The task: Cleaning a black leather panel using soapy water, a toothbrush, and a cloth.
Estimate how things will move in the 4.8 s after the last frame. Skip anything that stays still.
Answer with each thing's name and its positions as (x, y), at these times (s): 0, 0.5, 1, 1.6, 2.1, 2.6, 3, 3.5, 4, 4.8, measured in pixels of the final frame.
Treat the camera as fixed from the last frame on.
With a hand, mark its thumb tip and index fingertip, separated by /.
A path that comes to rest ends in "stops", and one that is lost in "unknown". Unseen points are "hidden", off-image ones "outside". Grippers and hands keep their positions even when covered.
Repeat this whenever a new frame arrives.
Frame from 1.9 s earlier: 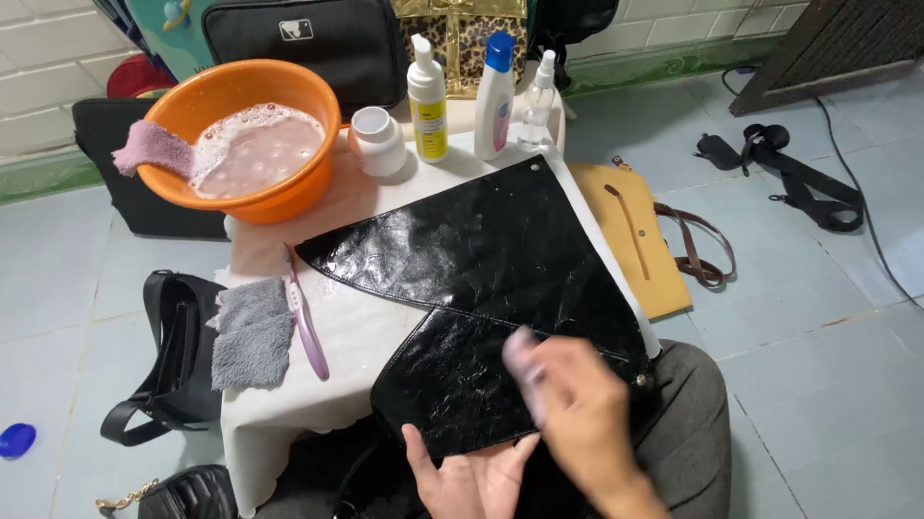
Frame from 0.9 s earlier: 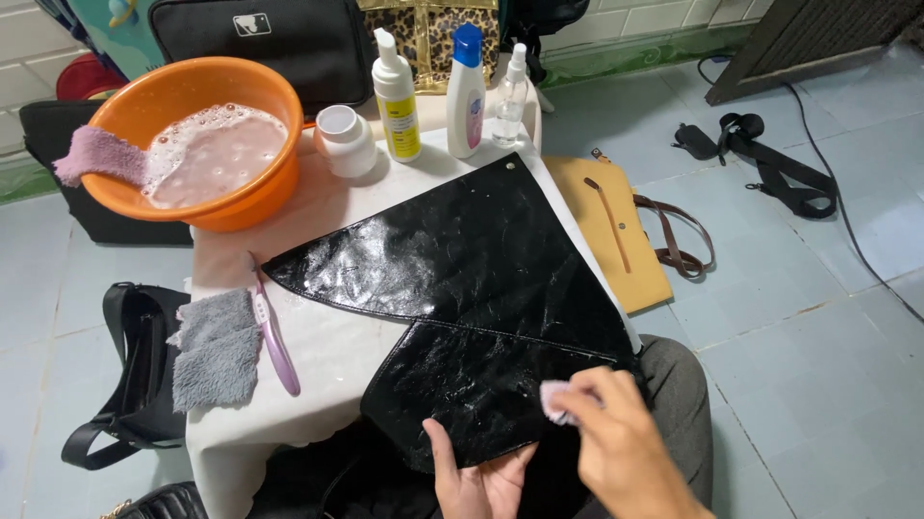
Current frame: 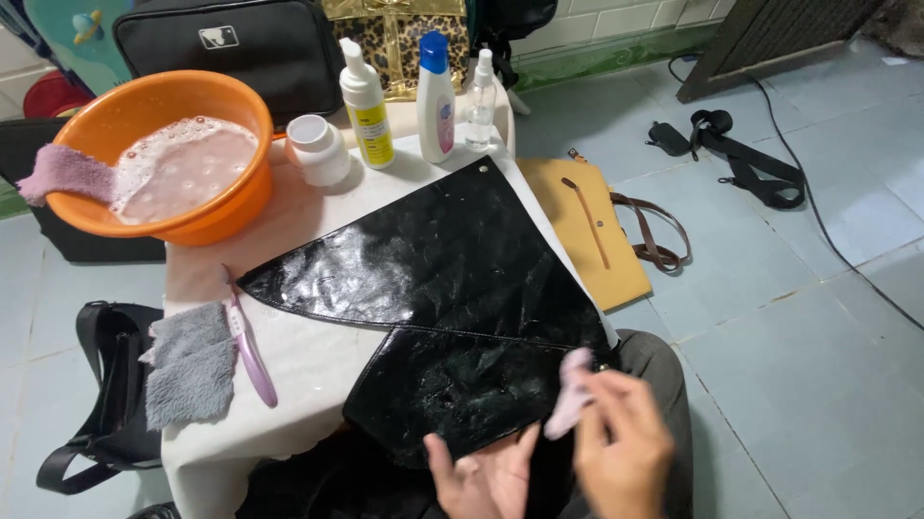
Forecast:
black leather panel: (445, 306) (435, 307) (460, 244) stops
pink and grey cloth: (570, 392) (619, 352) (453, 195) (279, 164) (187, 147) (192, 146) (199, 151) (192, 150) (185, 150) (208, 174)
left hand: (431, 438)/(462, 386) (427, 419)/(480, 373) (385, 406)/(424, 404) (215, 163)/(214, 169) (188, 142)/(174, 140) (195, 163)/(200, 146) (203, 171)/(198, 173) (193, 150)/(177, 164) (177, 145)/(180, 151) (191, 165)/(191, 169)
right hand: (591, 407)/(581, 376) (632, 378)/(626, 349) (466, 193)/(453, 159) (232, 179)/(228, 166) (192, 139)/(189, 150) (216, 170)/(200, 159) (214, 160)/(217, 146) (219, 182)/(219, 176) (159, 128)/(200, 139) (219, 173)/(225, 168)

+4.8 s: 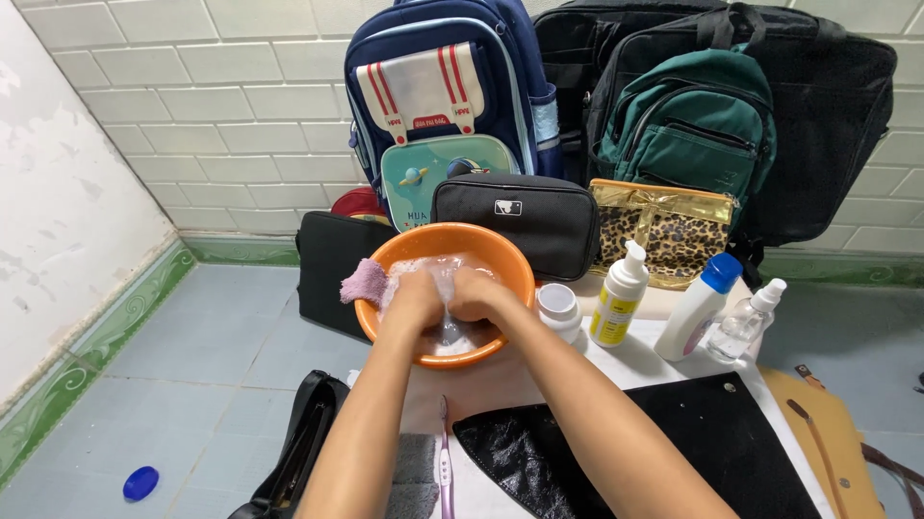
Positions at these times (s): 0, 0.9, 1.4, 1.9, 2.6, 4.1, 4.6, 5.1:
pink and grey cloth: (446, 303) (456, 307) (453, 291) (456, 284) (449, 302) (434, 257) (453, 274) (449, 278)
left hand: (438, 294)/(433, 293) (449, 262)/(439, 286) (433, 301)/(439, 292) (423, 279)/(428, 279) (431, 304)/(431, 304) (400, 243)/(405, 238) (417, 273)/(437, 232) (445, 267)/(457, 284)
right hand: (456, 307)/(459, 300) (456, 252)/(461, 272) (477, 300)/(468, 292) (473, 265)/(470, 265) (477, 298)/(472, 299) (427, 272)/(449, 237) (434, 249)/(431, 244) (477, 275)/(420, 247)

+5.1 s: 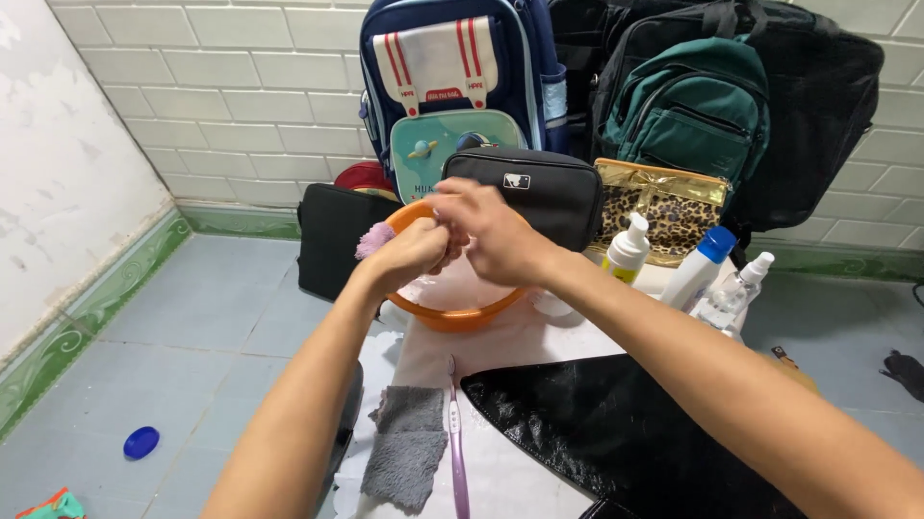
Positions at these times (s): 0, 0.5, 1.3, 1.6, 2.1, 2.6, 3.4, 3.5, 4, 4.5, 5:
pink and grey cloth: (455, 242) hidden hidden hidden (428, 186) (446, 259) (585, 444) (582, 450) (615, 495) (664, 497) (704, 407)
left hand: (449, 234)/(460, 250) (438, 258)/(436, 249) (455, 250)/(432, 267) (419, 245)/(421, 240) (417, 219)/(400, 217) (446, 299)/(425, 307) (582, 497)/(576, 477) (601, 513)/(578, 471) (535, 461)/(554, 472) outside (557, 499)/(541, 455)
right hand: (482, 239)/(431, 207) (464, 246)/(468, 248) (442, 233)/(450, 219) (453, 260)/(449, 262) (435, 190)/(443, 207) (460, 247)/(445, 268) (604, 479)/(598, 434) (597, 483)/(585, 454) (674, 474)/(674, 485) (669, 491)/(650, 470) (672, 449)/(667, 408)

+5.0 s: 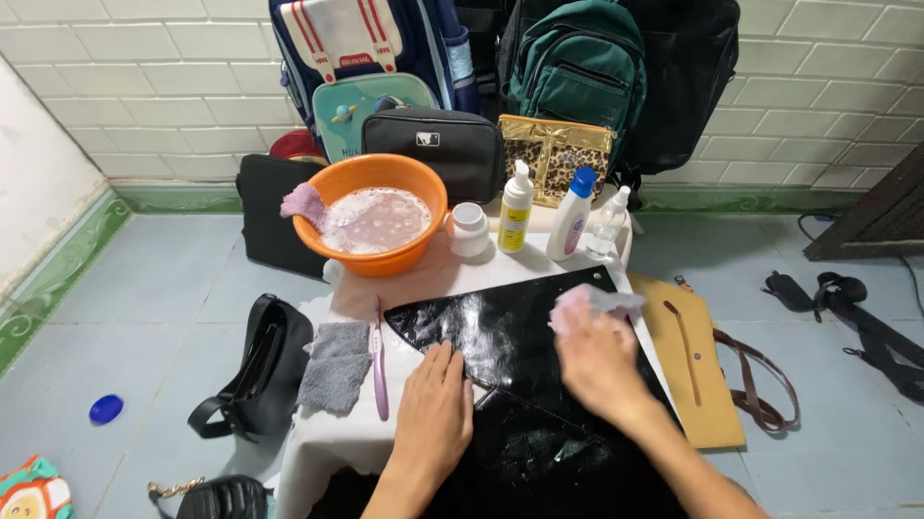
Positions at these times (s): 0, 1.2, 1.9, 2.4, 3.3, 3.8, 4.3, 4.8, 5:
black leather panel: (537, 382) (537, 382) (537, 382) (537, 382) (556, 401) (552, 393) (549, 392) (551, 395) (539, 398)
pink and grey cloth: (589, 307) (546, 407) (540, 342) (553, 438) (536, 457) (528, 464) (462, 480) (691, 513) (659, 500)
left hand: (469, 387)/(456, 355) (474, 391)/(453, 364) (475, 393)/(458, 363) outside (465, 458)/(448, 437) (427, 472)/(410, 477) (426, 472)/(410, 470) (426, 478)/(412, 473) (439, 516)/(433, 506)
right hand: (564, 343)/(563, 312) (549, 473)/(530, 430) (564, 358)/(523, 327) (569, 445)/(543, 407) (551, 467)/(536, 446) (559, 506)/(527, 468) (475, 509)/(458, 475) outside/(700, 513) outside/(681, 480)

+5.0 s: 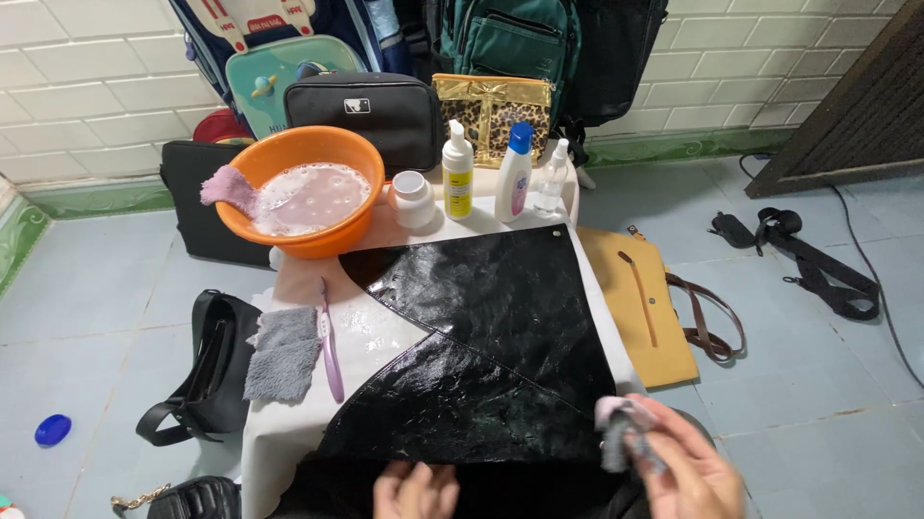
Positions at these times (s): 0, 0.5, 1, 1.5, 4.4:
pink and grey cloth: (621, 432) (495, 482) outside (469, 483) (255, 228)
foam pump bottle with yellow label: (456, 173) (456, 173) (456, 173) (456, 173) (476, 176)
left hand: (418, 472)/(413, 464) (467, 464)/(472, 471) outside (444, 490)/(432, 434) (487, 185)/(465, 164)
right hand: (654, 448)/(641, 412) (524, 439)/(506, 436) outside/(502, 456) (513, 478)/(481, 451) (590, 399)/(574, 409)

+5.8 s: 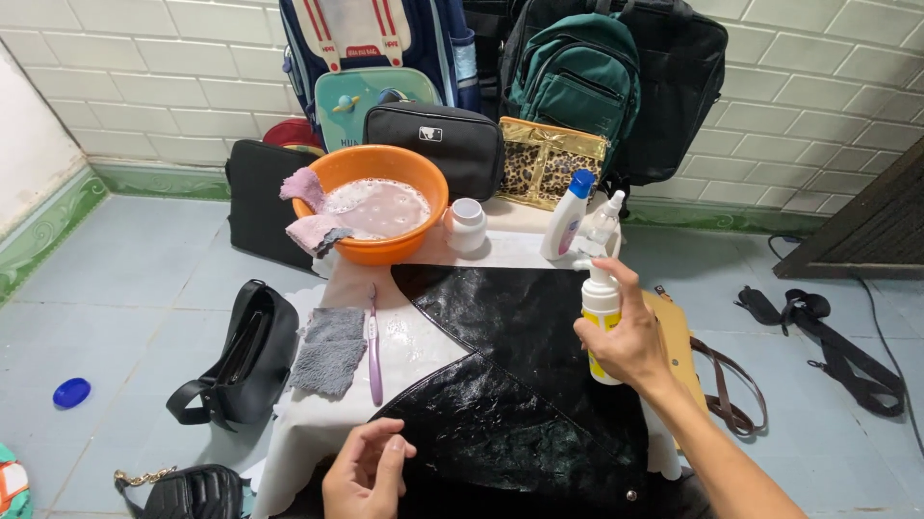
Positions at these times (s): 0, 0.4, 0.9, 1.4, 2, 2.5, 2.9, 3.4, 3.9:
foam pump bottle with yellow label: (602, 324) (622, 332) (581, 387) (607, 286) (524, 206) (518, 213) stops
purple toothbrush: (374, 346) (374, 346) (374, 346) (374, 346) (374, 346) (485, 360) (584, 334) (594, 320) (563, 317)
left hand: (399, 447)/(399, 429) (400, 465)/(399, 452) (492, 482)/(494, 493) (493, 506)/(496, 498) (390, 426)/(372, 416) (487, 414)/(480, 423) (488, 353)/(482, 345) (406, 293)/(405, 281) (408, 287)/(394, 301)
right hand: (588, 325)/(598, 262) (600, 335)/(629, 256) (568, 410)/(570, 360) (589, 273)/(618, 233) (508, 202)/(546, 167) (515, 413)/(507, 387) (595, 364)/(584, 342) (596, 353)/(591, 344) (578, 341)/(566, 336)

